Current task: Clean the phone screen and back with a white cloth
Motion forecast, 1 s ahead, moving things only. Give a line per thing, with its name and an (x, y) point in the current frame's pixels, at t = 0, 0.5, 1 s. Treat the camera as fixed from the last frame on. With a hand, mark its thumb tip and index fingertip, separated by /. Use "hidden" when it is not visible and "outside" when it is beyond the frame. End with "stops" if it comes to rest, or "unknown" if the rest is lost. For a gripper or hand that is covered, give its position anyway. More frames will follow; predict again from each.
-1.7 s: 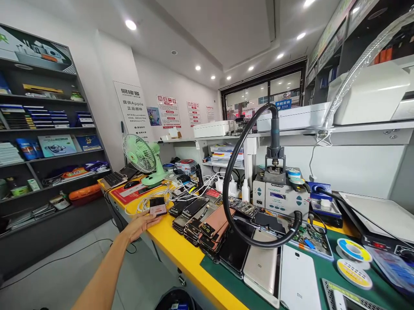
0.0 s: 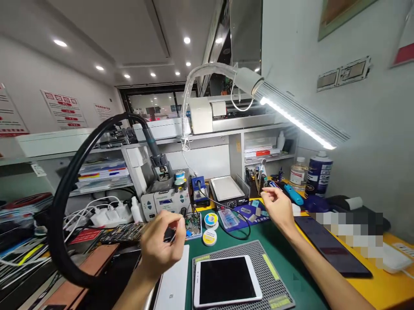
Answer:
left hand: (179, 222)/(180, 223) (159, 216)/(158, 217) (148, 217)/(147, 217)

